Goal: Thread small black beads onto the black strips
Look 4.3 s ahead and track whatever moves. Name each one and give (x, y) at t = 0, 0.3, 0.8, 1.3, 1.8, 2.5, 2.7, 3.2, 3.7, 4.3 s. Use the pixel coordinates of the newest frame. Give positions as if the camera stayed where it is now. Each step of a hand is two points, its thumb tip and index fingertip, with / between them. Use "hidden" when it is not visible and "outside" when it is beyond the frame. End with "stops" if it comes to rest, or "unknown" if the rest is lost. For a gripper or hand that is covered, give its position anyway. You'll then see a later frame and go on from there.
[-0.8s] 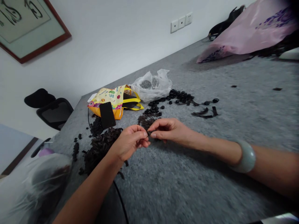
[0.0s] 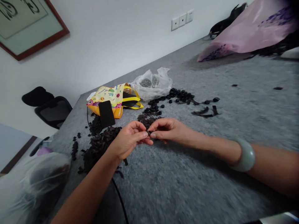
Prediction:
short black strip: (150, 133) (151, 133) (150, 131) (150, 130) (153, 127) (152, 126) (151, 126) (148, 125) (149, 124) (150, 128)
left hand: (151, 134)/(144, 130) (152, 132)/(147, 131) (147, 132)/(147, 135) (146, 128)/(142, 132) (149, 128)/(143, 131) (148, 130)/(140, 132) (145, 128)/(139, 131) (142, 124)/(138, 126) (146, 126)/(146, 127) (148, 132)/(146, 133)
right hand: (150, 136)/(148, 133) (152, 136)/(152, 135) (153, 135)/(152, 133) (150, 133)/(146, 129) (151, 131)/(147, 128) (150, 131)/(145, 127) (151, 130)/(145, 125) (150, 125)/(150, 126) (150, 125)/(150, 125) (150, 131)/(150, 126)

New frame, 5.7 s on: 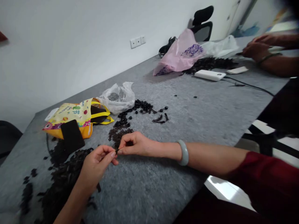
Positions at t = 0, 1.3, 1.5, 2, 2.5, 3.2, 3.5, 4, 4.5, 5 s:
short black strip: hidden (145, 126) (138, 130) (131, 137) (122, 147) (121, 148) (122, 149) (122, 150) (126, 141) (124, 147)
small black bead: hidden hidden hidden (116, 149) (117, 150) (122, 158) (124, 162) (128, 168) (129, 168) (116, 152)
left hand: (114, 152)/(113, 154) (113, 149)/(117, 145) (112, 148)/(116, 147) (116, 151)/(115, 148) (116, 150)/(116, 146) (117, 152)/(120, 144) (118, 153)/(121, 148) (119, 151)/(120, 148) (130, 171)/(134, 170) (118, 150)/(117, 151)
right hand: (116, 153)/(122, 154) (147, 125)/(147, 126) (142, 129)/(141, 132) (132, 139)/(132, 139) (122, 151)/(124, 149) (120, 154)/(124, 151) (122, 152)/(126, 152) (121, 153)/(125, 153) (125, 142)/(130, 142) (123, 149)/(127, 150)

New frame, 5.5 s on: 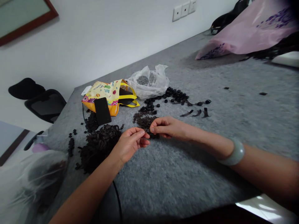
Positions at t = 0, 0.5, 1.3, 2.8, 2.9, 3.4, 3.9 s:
short black strip: (150, 131) (149, 132) (148, 131) (147, 125) (146, 126) (146, 129) (145, 131)
small black bead: (145, 132) (147, 132) (147, 131) (144, 125) (144, 126) (144, 128) (144, 131)
left hand: (147, 131)/(144, 133) (148, 132)/(145, 133) (149, 133)/(146, 131) (143, 129)/(141, 124) (145, 129)/(142, 125) (145, 128)/(142, 129) (146, 134)/(140, 133)
right hand: (149, 131)/(152, 133) (150, 132)/(152, 135) (148, 133)/(150, 132) (148, 127)/(146, 126) (147, 129)/(146, 129) (147, 131)/(146, 130) (146, 133)/(143, 132)

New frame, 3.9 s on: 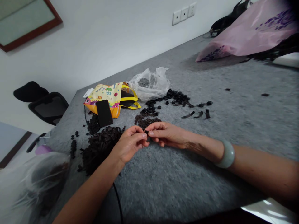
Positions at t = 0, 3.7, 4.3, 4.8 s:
left hand: (148, 135)/(142, 135) (146, 137)/(147, 136) (146, 132)/(144, 133) (144, 130)/(143, 132)
right hand: (148, 135)/(145, 134) (145, 139)/(145, 140) (150, 136)/(148, 133) (149, 137)/(146, 132)

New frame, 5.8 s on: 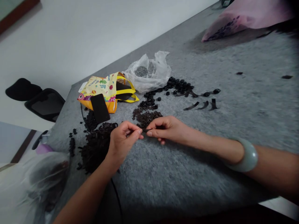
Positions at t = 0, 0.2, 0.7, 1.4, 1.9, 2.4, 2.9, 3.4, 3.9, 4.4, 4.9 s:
short black strip: (145, 130) (146, 131) (145, 130) (145, 130) (146, 129) (144, 130) (144, 132) (148, 136) (145, 131) (145, 129) (146, 126)
left hand: (141, 130)/(139, 132) (142, 129)/(139, 131) (142, 130)/(140, 132) (142, 130)/(135, 134) (143, 130)/(140, 129) (144, 133)/(143, 126) (144, 136)/(145, 132) (147, 140)/(146, 135) (145, 135)/(145, 129) (142, 128)/(143, 127) (141, 129)/(142, 129)
right hand: (146, 134)/(147, 134) (146, 131)/(149, 134) (146, 133)/(141, 129) (147, 134)/(142, 132) (148, 132)/(144, 130) (145, 131)/(146, 130) (147, 135)/(149, 135) (152, 139)/(148, 139) (147, 134)/(147, 134) (147, 132)/(148, 131) (146, 127)/(149, 127)

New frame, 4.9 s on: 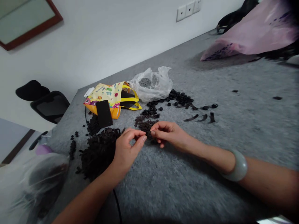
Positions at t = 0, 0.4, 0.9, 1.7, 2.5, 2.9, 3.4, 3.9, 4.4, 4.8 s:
short black strip: (149, 134) (148, 136) (147, 135) (150, 138) (151, 139) (150, 140) hidden hidden hidden hidden
short black strip: (191, 118) (191, 118) (191, 118) (191, 118) (191, 118) (191, 118) (183, 120) (175, 121) (165, 123) (158, 127)
left hand: (143, 136)/(144, 136) (148, 139)/(147, 137) (145, 136)/(144, 136) (150, 141)/(146, 140) (148, 142)/(148, 143) (149, 142)/(149, 143) (118, 132)/(120, 133) (132, 134)/(135, 133) (137, 134)/(139, 137) (140, 132)/(143, 132)
right hand: (149, 134)/(151, 135) (148, 139)/(150, 140) (147, 139)/(148, 137) (150, 140)/(154, 142) (152, 139)/(153, 142) (152, 143)/(154, 144) (184, 118)/(187, 118) (180, 117)/(177, 117) (162, 122)/(161, 119) (153, 130)/(158, 127)

